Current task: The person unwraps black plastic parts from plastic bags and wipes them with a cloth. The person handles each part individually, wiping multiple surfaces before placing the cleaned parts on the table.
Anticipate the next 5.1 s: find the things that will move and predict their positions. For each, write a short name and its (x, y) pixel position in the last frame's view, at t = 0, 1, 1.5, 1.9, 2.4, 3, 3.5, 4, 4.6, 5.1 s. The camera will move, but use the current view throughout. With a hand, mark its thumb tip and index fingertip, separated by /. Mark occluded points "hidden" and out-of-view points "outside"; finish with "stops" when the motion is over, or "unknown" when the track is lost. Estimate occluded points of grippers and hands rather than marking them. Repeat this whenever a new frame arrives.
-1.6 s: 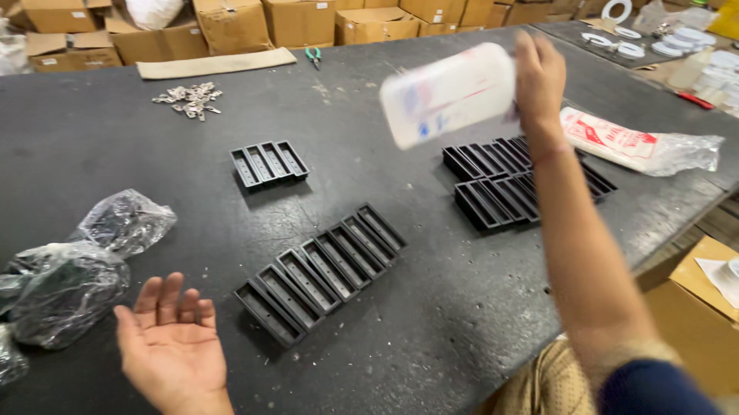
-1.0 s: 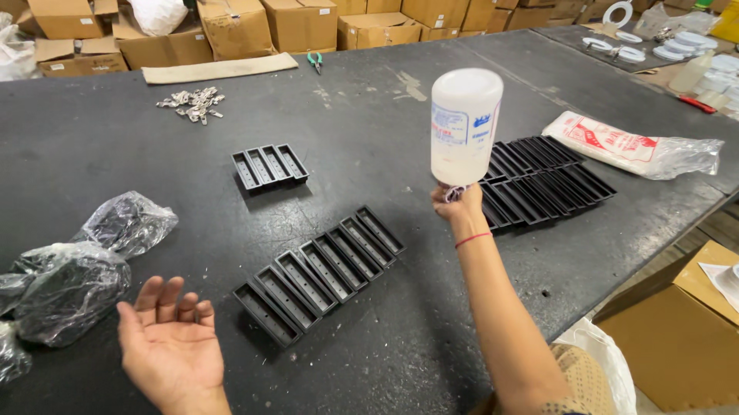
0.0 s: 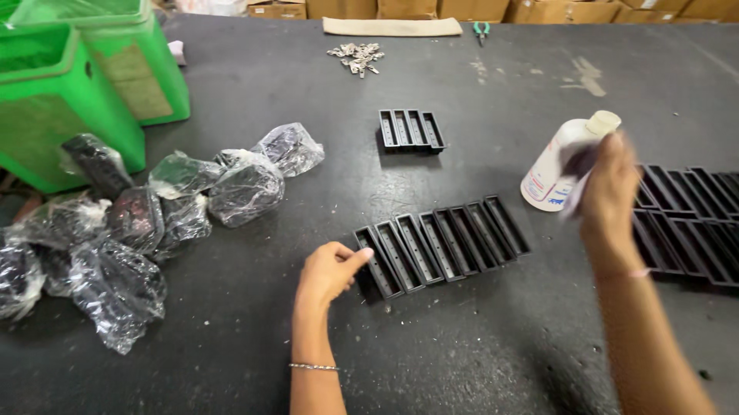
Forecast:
white plastic bottle: (563, 164) (589, 164) stops
pale lilac cloth: (581, 175) (469, 248) (467, 254) (465, 267) (469, 264) (485, 241) (476, 230) (408, 298) (466, 235) (417, 318)
black rectangular plastic part: (379, 263) (406, 245) (438, 261) (431, 259) (427, 254) (417, 250) (449, 271) (416, 244) (440, 274) (389, 242)
left hand: (367, 254)/(352, 265) (391, 220)/(410, 220) (428, 237)/(431, 224) (419, 234)/(426, 222) (411, 227)/(430, 219) (400, 224)/(420, 225) (434, 241)/(442, 229) (398, 225)/(407, 214) (422, 232)/(436, 225) (363, 211)/(376, 201)
right hand: (613, 137)/(584, 149) (486, 227)/(456, 217) (482, 232)/(452, 223) (467, 251)/(448, 236) (471, 246)/(455, 239) (483, 242)/(485, 218) (479, 250)/(482, 218) (438, 306)/(416, 295) (483, 259)/(470, 234) (443, 315)/(423, 303)

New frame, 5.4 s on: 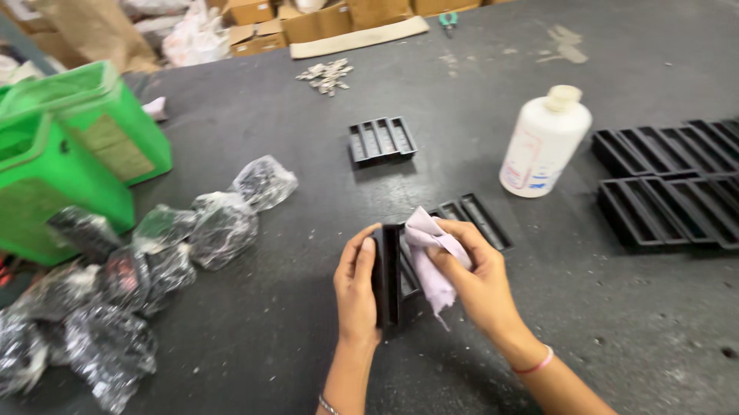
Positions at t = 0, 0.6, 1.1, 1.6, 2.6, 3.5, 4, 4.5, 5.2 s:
pale lilac cloth: (433, 256) (399, 286) (417, 285) (447, 252) (397, 336) (428, 286) (453, 252) (454, 251) (452, 246)
black rectangular plastic part: (389, 274) (391, 281) (341, 265) (359, 267) (344, 260) (345, 262) (351, 263) (356, 265) (395, 266)
left hand: (365, 243)/(377, 230) (375, 248)/(383, 234) (320, 235)/(343, 231) (342, 236)/(365, 233) (319, 235)/(334, 223) (307, 244)/(320, 229) (326, 240)/(350, 239) (331, 238)/(352, 235) (361, 240)/(382, 220)
right hand: (434, 252)/(431, 228) (423, 299)/(398, 278) (435, 289)/(413, 274) (449, 252)/(442, 229) (416, 340)/(388, 331) (427, 276)/(423, 259) (457, 241)/(451, 225) (456, 241)/(451, 224) (452, 238)/(451, 219)

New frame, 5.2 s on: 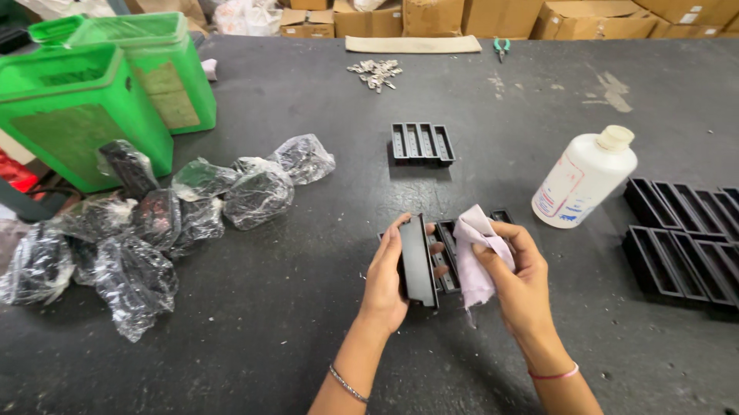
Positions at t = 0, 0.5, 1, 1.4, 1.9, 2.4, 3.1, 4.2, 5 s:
pale lilac cloth: (477, 254) (447, 254) (409, 310) (425, 286) (433, 275) (444, 262) (450, 267) (508, 244) (538, 235)
black rectangular plastic part: (417, 262) (433, 280) (369, 239) (369, 240) (367, 241) (362, 250) (400, 288) (362, 262) (357, 270)
left hand: (392, 230)/(413, 216) (417, 247)/(432, 229) (339, 219)/(355, 198) (332, 220)/(351, 200) (338, 218)/(346, 199) (334, 225)/(361, 216) (399, 247)/(424, 233) (352, 225)/(363, 203) (344, 254)/(333, 234)
right hand: (480, 246)/(482, 228) (458, 270)/(451, 243) (440, 316)/(408, 309) (452, 293)/(427, 281) (462, 284)/(433, 267) (465, 273)/(442, 254) (457, 271)/(457, 243) (507, 241)/(509, 218) (539, 229)/(549, 212)

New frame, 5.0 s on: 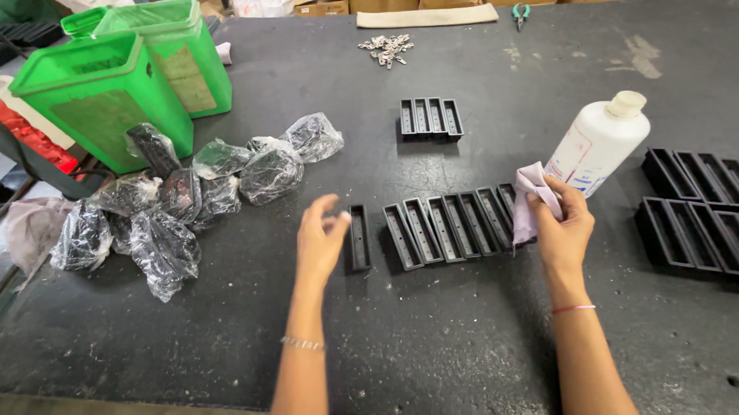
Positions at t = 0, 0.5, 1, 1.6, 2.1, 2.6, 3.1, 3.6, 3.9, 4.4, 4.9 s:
pale lilac cloth: (532, 202) (539, 194) (542, 191) (544, 196) (479, 209) (449, 212) (389, 281) (421, 228) (402, 261) (408, 265) (448, 234)
black rectangular plastic part: (359, 237) (371, 167) (401, 113) (389, 115) stops
black rectangular plastic part: (402, 237) (402, 237) (402, 237) (406, 233) (382, 209) (416, 241) (378, 214) (397, 233) (367, 206) (362, 205) (412, 227)
left hand: (347, 222)/(337, 204) (380, 189)/(373, 182) (395, 134)/(402, 106) (399, 228)/(387, 234) (376, 190)/(391, 194) (420, 214)/(430, 205) (372, 189)/(382, 179) (400, 204)/(413, 198) (354, 185)/(362, 177) (351, 188)/(353, 179) (412, 209)/(414, 200)
right hand: (533, 195)/(544, 178) (541, 191)/(553, 175) (545, 188)/(559, 172) (545, 191)/(558, 174) (482, 205)/(487, 186) (456, 223)/(453, 197) (420, 281)/(395, 273) (447, 245)/(425, 225) (407, 264)/(397, 244) (404, 260)/(404, 244) (447, 225)/(448, 212)

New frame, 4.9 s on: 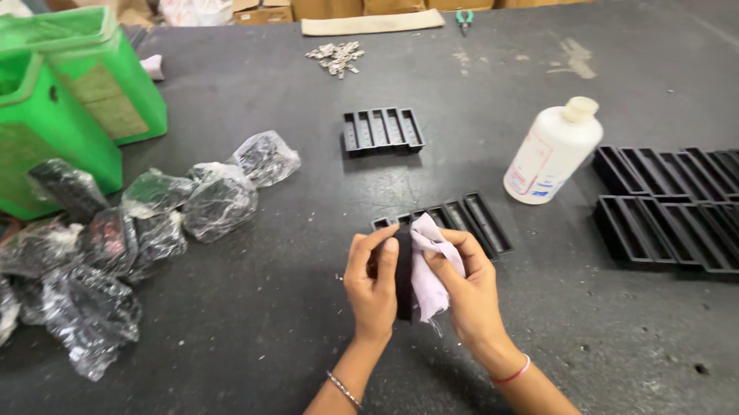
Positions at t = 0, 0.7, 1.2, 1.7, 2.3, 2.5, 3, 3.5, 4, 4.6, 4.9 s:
pale lilac cloth: (432, 263) (438, 252) (447, 243) (431, 241) (383, 334) (414, 272) (443, 239) (446, 240) (457, 236) (421, 254) (360, 348)
black rectangular plastic part: (400, 273) (412, 284) (403, 281) (400, 285) (353, 257) (341, 256) (338, 256) (354, 263) (366, 282) (383, 285) (360, 264)
left hand: (391, 242)/(393, 231) (409, 255)/(408, 241) (386, 240)/(398, 232) (391, 241)/(404, 236) (339, 220)/(353, 210) (326, 220)/(342, 210) (323, 220)/(342, 211) (345, 222)/(360, 213) (364, 238)/(378, 233) (383, 239)/(396, 234) (350, 225)/(364, 216)
right hand: (430, 253)/(429, 238) (438, 250)/(441, 232) (447, 237)/(450, 221) (447, 256)/(440, 232) (409, 330)/(387, 329) (434, 283)/(414, 268) (458, 246)/(447, 227) (453, 245)/(450, 221) (456, 235)/(460, 214) (429, 271)/(424, 245) (390, 349)/(362, 334)

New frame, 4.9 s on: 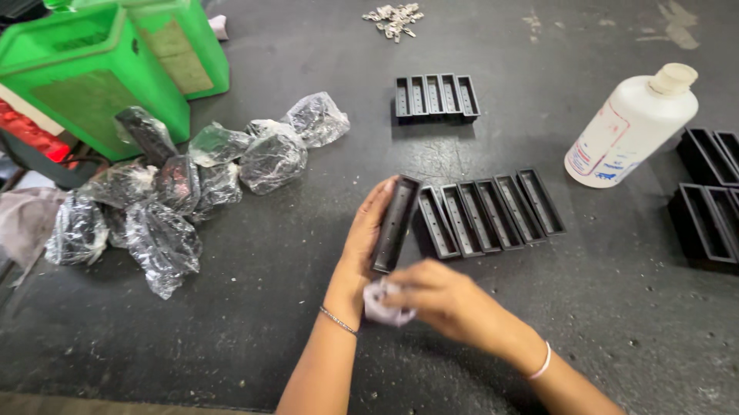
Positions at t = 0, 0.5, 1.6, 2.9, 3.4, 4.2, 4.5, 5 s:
pale lilac cloth: (387, 303) (516, 199) (555, 185) (515, 205) (472, 215) (408, 265) (397, 179) (431, 282)
black rectangular plastic part: (395, 225) (365, 212) (366, 208) (374, 214) (393, 203) (371, 203) (386, 212) (363, 203)
left hand: (389, 187)/(403, 180) (352, 177)/(375, 180) (360, 179)/(365, 176) (367, 193)/(379, 192) (354, 171)/(397, 165) (326, 171)/(377, 162) (347, 175)/(397, 172) (313, 175)/(366, 160)
right hand: (416, 309)/(390, 290) (522, 209)/(520, 180) (554, 188)/(564, 162) (518, 199)/(521, 178) (468, 204)/(471, 183) (413, 268)/(396, 240) (399, 180)/(395, 150) (435, 282)/(417, 253)

